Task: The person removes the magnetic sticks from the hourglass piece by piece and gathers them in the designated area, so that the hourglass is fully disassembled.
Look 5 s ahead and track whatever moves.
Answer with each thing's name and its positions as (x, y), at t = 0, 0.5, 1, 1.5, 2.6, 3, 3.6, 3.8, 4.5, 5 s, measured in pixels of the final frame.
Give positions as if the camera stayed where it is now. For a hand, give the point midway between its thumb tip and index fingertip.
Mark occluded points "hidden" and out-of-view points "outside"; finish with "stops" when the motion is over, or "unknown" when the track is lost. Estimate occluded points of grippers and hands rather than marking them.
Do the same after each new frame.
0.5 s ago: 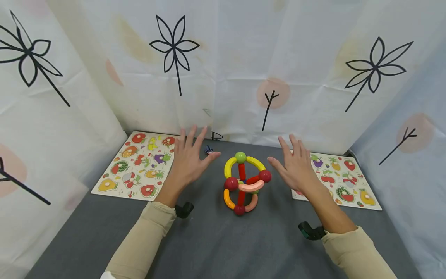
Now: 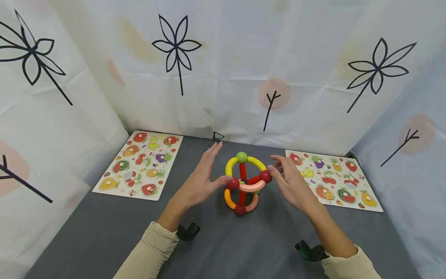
pink curved magnetic stick: (252, 187) (250, 188) (241, 187) (246, 191) (261, 209) (264, 217) (267, 222) stops
red magnetic ball: (266, 177) (265, 176) (257, 177) (261, 177) (273, 196) (269, 199) (266, 177) (250, 158) hidden hidden
yellow curved magnetic stick: (257, 162) (257, 162) (247, 161) (245, 162) (245, 162) (244, 162) (243, 162) (242, 162) (240, 163) (236, 160)
green magnetic ball: (242, 157) (242, 157) (232, 156) (231, 156) (230, 156) stops
yellow curved magnetic stick: (230, 165) (230, 165) (220, 164) (219, 164) (217, 164) stops
red magnetic ball: (233, 184) (232, 184) (223, 181) (222, 181) (220, 181) (218, 180) stops
red short magnetic stick: (243, 171) (243, 171) (234, 170) (233, 170) (231, 170) stops
red short magnetic stick: (254, 180) (254, 180) (243, 180) (244, 179) (243, 179) stops
red short magnetic stick: (242, 198) (242, 198) (233, 199) (232, 199) (231, 198) stops
pink curved magnetic stick: (253, 204) (253, 204) (245, 203) (243, 204) (243, 202) stops
orange curved magnetic stick: (229, 200) (229, 200) (221, 203) (221, 202) (219, 202) (218, 200) stops
red magnetic ball: (240, 210) (240, 210) (232, 208) (231, 209) (229, 208) stops
left hand: (224, 160) (237, 171) (233, 171) (231, 170) (229, 170) stops
right hand: (269, 163) (260, 175) (252, 174) (252, 174) (265, 199) (264, 203) (258, 178) (247, 160) (240, 149) (237, 157)

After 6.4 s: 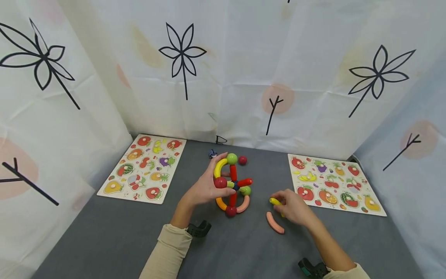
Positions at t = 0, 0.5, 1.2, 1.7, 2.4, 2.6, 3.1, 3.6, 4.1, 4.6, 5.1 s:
yellow curved magnetic stick: (276, 203) (279, 217) stops
green magnetic ball: (232, 158) (234, 159) (237, 160) (241, 161) (258, 150) (257, 156) (251, 159) stops
yellow curved magnetic stick: (219, 166) (221, 166) (224, 166) (228, 168) (226, 170) (226, 170) (223, 170) (225, 169) (231, 167) (270, 181) (281, 206)
right hand: (272, 205) (268, 198) (233, 162) (234, 165) (251, 152) (253, 156) (252, 157) (236, 163) (236, 167) (272, 182) (284, 210)

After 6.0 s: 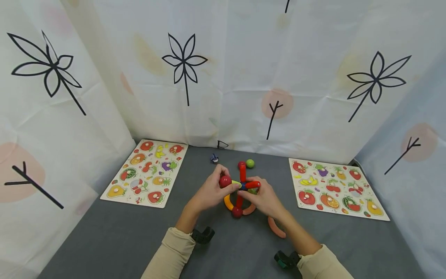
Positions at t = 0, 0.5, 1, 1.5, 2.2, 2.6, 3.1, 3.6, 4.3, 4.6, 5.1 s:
red magnetic ball: (225, 181) (227, 174) (238, 171) (257, 151) (257, 164) stops
light green short magnetic stick: (236, 184) (237, 180) (238, 178) (239, 177) (237, 177) (238, 178) (234, 177) (202, 189) (197, 193) stops
red short magnetic stick: (243, 174) (243, 173) (243, 173) (243, 172) (243, 173) (243, 173) (242, 173) (243, 173) (243, 173) (243, 173) (236, 164)
left hand: (233, 183) (232, 175) (239, 176) (241, 180) (240, 180) (240, 179) (237, 177) (203, 188) (215, 177) (240, 165) (234, 160)
right hand: (240, 188) (244, 184) (235, 172) (254, 151) (256, 163) (248, 185) (240, 187) stops

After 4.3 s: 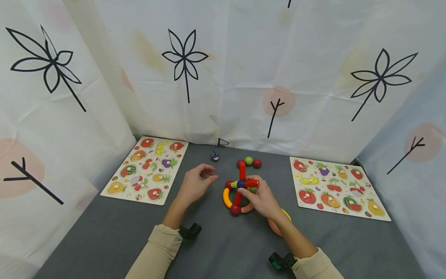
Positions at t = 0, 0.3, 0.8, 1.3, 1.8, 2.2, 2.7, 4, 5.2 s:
red short magnetic stick: (242, 171) (242, 171) (235, 162) (201, 176) (200, 184) (197, 187) stops
red short magnetic stick: (252, 183) (252, 183) (252, 183) (252, 183) (251, 183) (254, 182) (250, 180) hidden (196, 183)
blue magnetic ball: (241, 184) (241, 184) (241, 184) (241, 184) (241, 184) hidden hidden (242, 184) (252, 172)
left hand: (215, 175) (240, 164) (234, 158) (200, 171) (197, 180) (249, 178) (254, 174) (217, 182) (238, 190)
right hand: (240, 185) (240, 185) (240, 186) (239, 186) (239, 186) (239, 185) (239, 185) (239, 185) (245, 174)

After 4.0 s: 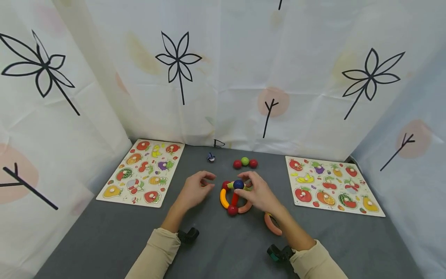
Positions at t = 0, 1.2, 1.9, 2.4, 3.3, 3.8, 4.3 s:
blue magnetic ball: (238, 184) (248, 172) (262, 162) stops
light green short magnetic stick: (231, 185) (232, 187) (232, 188) (232, 187) (196, 176) stops
left hand: (213, 183) (234, 190) (233, 191) (233, 189) (193, 175) (237, 197) (237, 201)
right hand: (235, 186) (241, 174) (262, 163) (246, 194) stops

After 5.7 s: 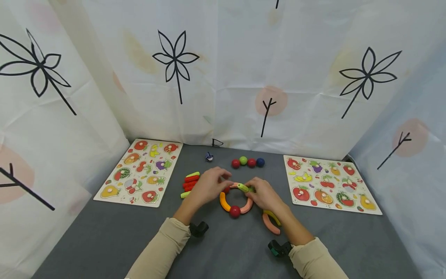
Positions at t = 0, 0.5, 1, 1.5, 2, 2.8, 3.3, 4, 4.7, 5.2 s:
light green short magnetic stick: (242, 188) (237, 183) (197, 192) (193, 199) (187, 199) stops
pink curved magnetic stick: (247, 206) (247, 206) (247, 206) (247, 201) (244, 203) (259, 190) (275, 204) (276, 205) (276, 205) hidden
green magnetic ball: hidden (248, 191) (248, 190) (246, 187) (244, 187) (244, 187) (244, 187) (244, 192) (251, 170) (252, 168)
left hand: (230, 181) (236, 184) (196, 194) (192, 199) (224, 187) (226, 189) stops
right hand: (244, 192) (244, 193) (242, 192) (249, 189) (246, 198) (255, 192) (272, 205) (239, 195) (251, 170) (235, 184)

